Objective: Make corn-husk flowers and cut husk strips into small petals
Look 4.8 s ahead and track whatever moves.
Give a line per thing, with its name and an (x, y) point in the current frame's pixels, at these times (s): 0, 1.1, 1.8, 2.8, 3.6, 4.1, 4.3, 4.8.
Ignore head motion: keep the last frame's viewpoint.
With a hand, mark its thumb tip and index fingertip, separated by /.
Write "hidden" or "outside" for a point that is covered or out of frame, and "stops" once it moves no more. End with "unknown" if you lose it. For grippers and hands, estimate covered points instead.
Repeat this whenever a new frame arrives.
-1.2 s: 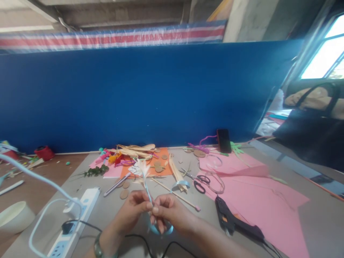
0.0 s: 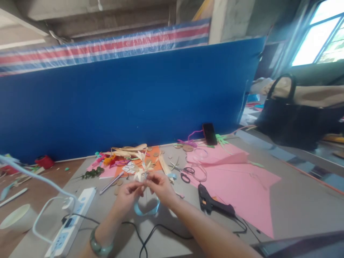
left hand: (144, 187)/(145, 192) (150, 187)/(148, 183) (149, 181)/(150, 184) (143, 179)/(145, 185) (144, 182)/(143, 192) (142, 178)/(139, 186) (146, 181)/(140, 188) (152, 189)/(145, 196)
right hand: (144, 181)/(147, 183) (146, 179)/(151, 181) (146, 176)/(150, 180) (145, 180)/(148, 185) (143, 185)/(146, 189) (142, 184)/(145, 185) (146, 178)/(148, 179) (146, 180)/(149, 175)

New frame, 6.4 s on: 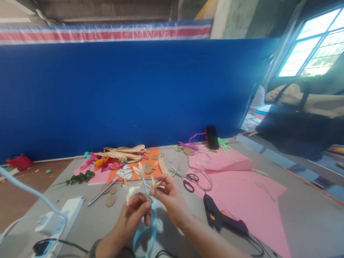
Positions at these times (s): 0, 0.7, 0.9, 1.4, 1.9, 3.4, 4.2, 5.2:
corn-husk flower sprig with light blue ribbon: (147, 192) (145, 193) (145, 193) (145, 192) (142, 188) stops
left hand: (152, 202)/(151, 208) (149, 198)/(147, 206) (149, 197)/(148, 205) (150, 196)/(148, 205) (145, 190)/(142, 199) (143, 191)/(143, 198) (144, 191)/(144, 199) (143, 190)/(145, 195)
right hand: (151, 189)/(156, 180) (151, 190)/(160, 182) (150, 189)/(160, 181) (151, 189)/(159, 178) (148, 190)/(148, 188) (145, 198)/(147, 197) (145, 195)/(144, 195) (146, 193)/(145, 192)

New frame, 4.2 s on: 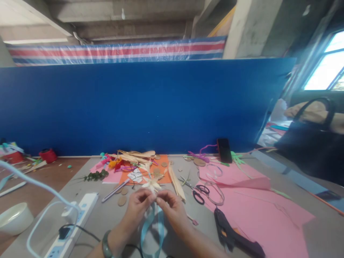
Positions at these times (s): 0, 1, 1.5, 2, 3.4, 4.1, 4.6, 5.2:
left hand: (156, 193)/(155, 202) (155, 193)/(156, 199) (161, 198)/(157, 208) (161, 202)/(159, 211) (157, 197)/(156, 203) (153, 195)/(152, 187) (149, 188)/(147, 187) (147, 186)/(143, 189)
right hand: (157, 198)/(155, 198) (158, 196)/(156, 195) (162, 191)/(164, 197) (163, 192)/(163, 199) (157, 198)/(160, 195) (160, 197)/(159, 204) (157, 203)/(158, 210) (156, 207)/(156, 213)

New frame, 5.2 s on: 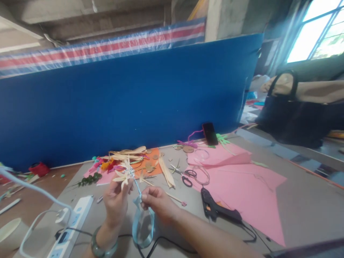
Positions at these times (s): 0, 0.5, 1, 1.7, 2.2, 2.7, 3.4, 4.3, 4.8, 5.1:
left hand: (131, 180)/(129, 183) (128, 183)/(124, 182) (130, 181)/(129, 186) (131, 180)/(131, 179) (132, 178)/(133, 181) (130, 181)/(130, 182) (131, 179)/(131, 185) (133, 179)/(133, 185) (135, 179)/(133, 177) (133, 178)/(132, 185)

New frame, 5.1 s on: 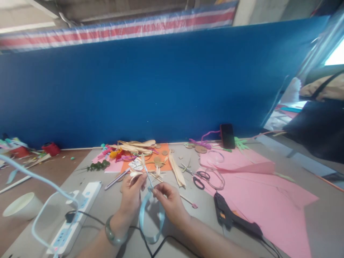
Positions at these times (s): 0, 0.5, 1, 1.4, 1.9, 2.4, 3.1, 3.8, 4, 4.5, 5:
corn-husk flower sprig with light blue ribbon: (150, 182) (150, 182) (156, 179) (156, 179) (156, 178) (153, 178) (152, 177) (152, 177) (152, 177) (152, 177) (152, 181)
left hand: (146, 173)/(144, 180) (148, 174)/(146, 175) (156, 183)/(154, 181) (157, 184)/(155, 182) (157, 181)/(157, 182) (154, 180)/(155, 182) (152, 177)/(152, 180) (152, 178)/(153, 180) (152, 178)/(152, 179) (152, 178)/(152, 181) (154, 182)/(151, 183)
right hand: (153, 189)/(154, 195) (154, 188)/(155, 193) (158, 183)/(158, 188) (158, 182)/(157, 186) (158, 182)/(158, 187) (157, 183)/(156, 186) (158, 183)/(157, 185) (158, 184)/(156, 185) stops

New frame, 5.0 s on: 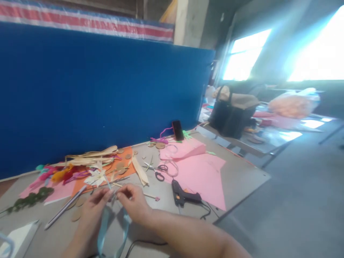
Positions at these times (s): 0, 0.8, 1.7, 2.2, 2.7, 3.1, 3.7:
left hand: (114, 191)/(111, 193) (112, 189)/(112, 191) (114, 191)/(112, 196) (113, 190)/(114, 194) (113, 190)/(117, 190) stops

